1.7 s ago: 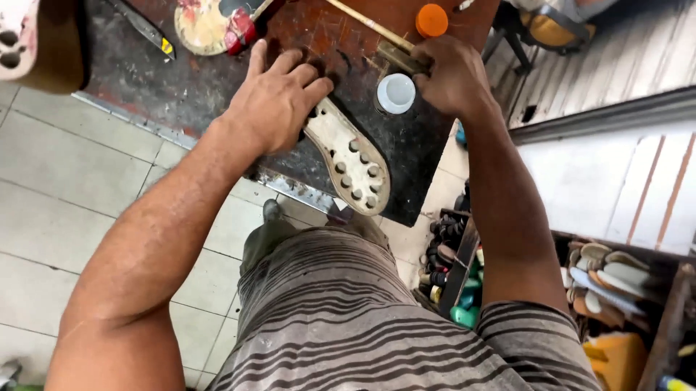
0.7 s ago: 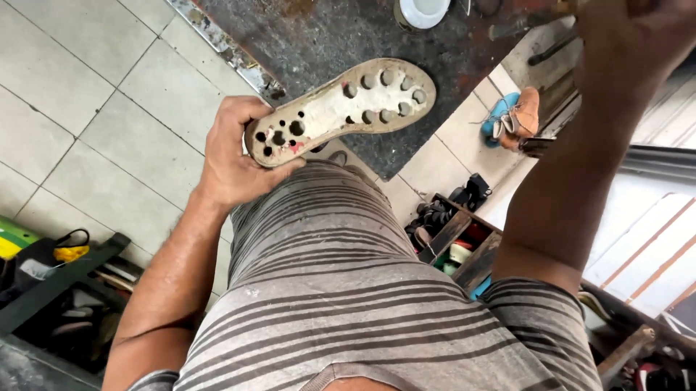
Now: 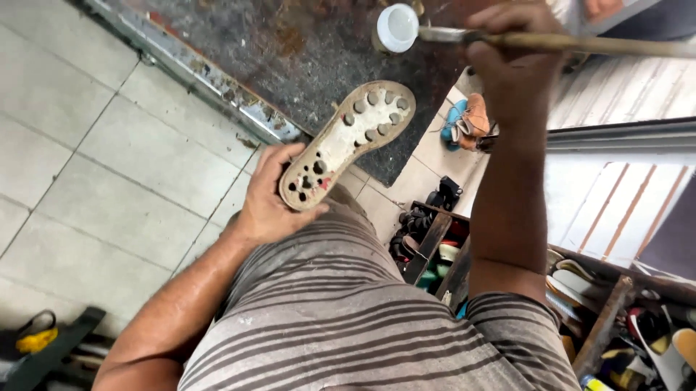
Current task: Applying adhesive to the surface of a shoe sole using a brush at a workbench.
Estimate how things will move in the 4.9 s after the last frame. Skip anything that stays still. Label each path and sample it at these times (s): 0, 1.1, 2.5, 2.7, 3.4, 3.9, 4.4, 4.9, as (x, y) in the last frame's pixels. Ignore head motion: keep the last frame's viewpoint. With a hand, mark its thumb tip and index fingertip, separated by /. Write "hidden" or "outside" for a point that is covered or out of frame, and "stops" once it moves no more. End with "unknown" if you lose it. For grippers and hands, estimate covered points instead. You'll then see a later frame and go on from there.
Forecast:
beige shoe sole with holes: (346, 141) (370, 146) (365, 143) (363, 144) (362, 144) (361, 144) (367, 141) (360, 146)
long wooden-handled brush: (555, 42) (519, 26) (543, 140) (531, 132) (535, 125) (496, 116) (544, 85) (498, 129)
left hand: (327, 208)/(300, 146) (359, 218)/(332, 152) (352, 213)/(326, 152) stops
right hand: (476, 38)/(491, 31) (473, 14)/(472, 19) (435, 95)/(444, 96) (412, 92)/(423, 92) (427, 91)/(435, 89) (393, 105)/(396, 110) (449, 76)/(463, 80) (378, 136)/(388, 135)

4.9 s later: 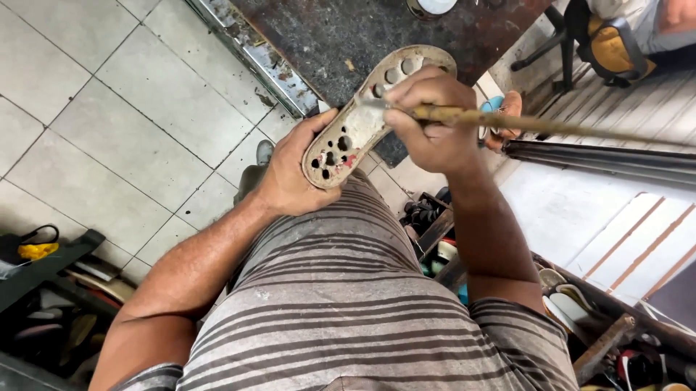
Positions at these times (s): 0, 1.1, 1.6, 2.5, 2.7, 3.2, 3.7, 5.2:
beige shoe sole with holes: (368, 117) (391, 90) (389, 87) (381, 90) (381, 91) (388, 80) (385, 89) (386, 87)
long wooden-handled brush: (527, 124) outside (605, 17) (563, 48) (511, 80) (488, 157) (571, 45) (579, 33)
left hand: (340, 189)/(328, 112) (361, 170)/(343, 87) (353, 152)/(340, 85) stops
right hand: (387, 107)/(399, 108) outside outside (443, 30)/(456, 34) (394, 75)/(407, 75) (351, 122)/(365, 115) (468, 22)/(488, 25) (479, 15)/(497, 22)

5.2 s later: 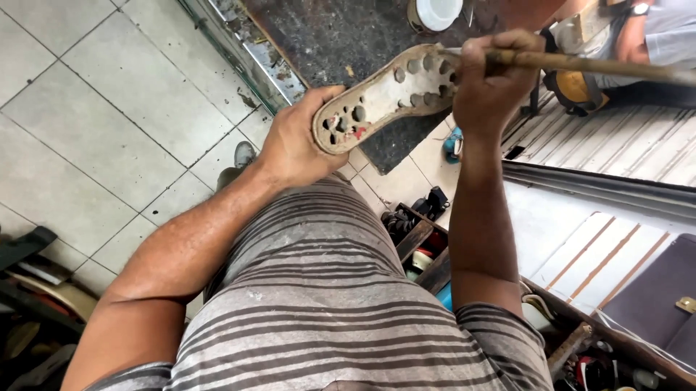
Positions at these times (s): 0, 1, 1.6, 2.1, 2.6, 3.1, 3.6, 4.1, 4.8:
beige shoe sole with holes: (385, 98) (391, 84) (344, 142) (354, 188) (346, 179) (343, 175) stops
long wooden-handled brush: (565, 64) (472, 115) outside outside (529, 99) (512, 114) (492, 102) (499, 153) (514, 109)
left hand: (347, 157)/(337, 91) (355, 148)/(346, 92) (297, 95)/(336, 85) (346, 169)/(373, 129) (332, 164)/(356, 147) (330, 159)/(355, 142) (332, 161)/(356, 147) (338, 151)/(360, 141) (333, 159)/(355, 146)
right hand: (477, 39)/(493, 47) (342, 125)/(368, 114) outside outside (539, 91)/(483, 104) (398, 101)/(411, 100) (386, 111)/(406, 105) (373, 188)/(379, 176) (408, 89)/(430, 87)

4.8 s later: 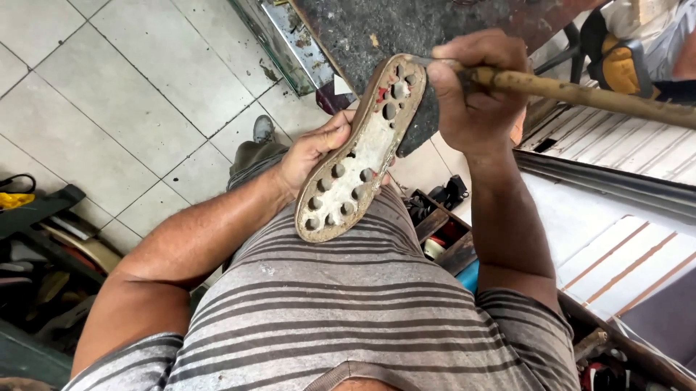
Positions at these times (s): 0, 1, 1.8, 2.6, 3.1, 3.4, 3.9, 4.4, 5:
beige shoe sole with holes: (362, 150) (359, 151) (361, 147) (366, 145) (369, 142) (382, 121) (382, 117) (389, 105) (391, 107)
long wooden-handled brush: (555, 89) (516, 169) (517, 148) (555, 117) outside outside (612, 6) (516, 172) (475, 213)
left hand: (348, 135)/(373, 123) (352, 125)/(374, 111) (349, 127)/(374, 119) (351, 132)/(374, 123) (326, 138)/(383, 124) (334, 105)/(378, 102) (337, 94)/(383, 89) (343, 98)/(390, 87) (340, 97)/(386, 83)
right hand: (435, 61)/(460, 60) (383, 133)/(400, 142) (400, 108)/(413, 121) (467, 67)/(480, 81) outside outside outside (393, 132)/(410, 132) (371, 148)/(375, 159)

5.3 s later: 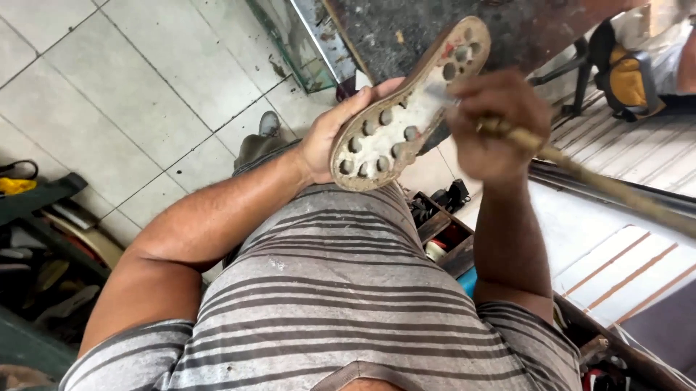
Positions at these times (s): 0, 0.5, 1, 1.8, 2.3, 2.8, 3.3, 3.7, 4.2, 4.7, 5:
beige shoe sole with holes: (409, 111) (414, 106) (408, 110) (413, 106) (409, 107) (410, 98) (405, 84) (388, 73) (396, 75) (378, 81) (383, 82)
long wooden-handled brush: (560, 160) (467, 227) (593, 89) (612, 110) (633, 66) (461, 256) outside outside (639, 47) (521, 106) (530, 108)
left hand: (364, 94)/(410, 84) (370, 94)/(414, 86) (367, 96)/(406, 85) (370, 96)/(412, 84) (367, 94)/(407, 82) (365, 93)/(402, 81) (303, 115)/(368, 53) (360, 149)/(326, 40) (370, 155)/(340, 42) (369, 147)/(337, 33) (374, 148)/(350, 30)
right hand: (456, 103)/(461, 113) (376, 156)/(386, 163) (495, 39)/(506, 52) (498, 82)/(503, 93) (520, 22)/(534, 28) (383, 138)/(391, 145) outside outside (627, 2)/(591, 2) (388, 70)/(411, 69) (396, 67)/(420, 70)

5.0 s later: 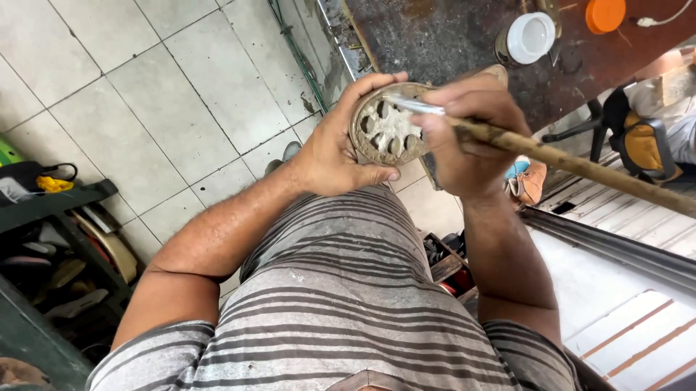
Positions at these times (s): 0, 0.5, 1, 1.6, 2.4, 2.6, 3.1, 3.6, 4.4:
beige shoe sole with holes: (413, 122) (435, 148) (390, 184) (385, 187) (390, 190) (389, 191) (390, 186) (394, 188) (392, 195)
long wooden-handled brush: (538, 152) (593, 174) (561, 249) (567, 219) (568, 143) (541, 223) (569, 149) (563, 153) (538, 175)
left hand: (400, 176)/(390, 79) (390, 178)/(450, 74) (365, 94)/(416, 129) (355, 106)/(429, 103) (367, 102)/(431, 122) (367, 100)/(431, 137) (366, 97)/(435, 109) (374, 104)/(438, 123) (381, 108)/(440, 137)
right hand: (425, 110)/(446, 114) (464, 116)/(490, 117) (437, 148)/(448, 170) (442, 177)/(457, 197) (460, 112)/(473, 123) (412, 160)/(428, 170) (458, 138)/(482, 174) (449, 135)/(476, 169) (419, 152)/(441, 155)

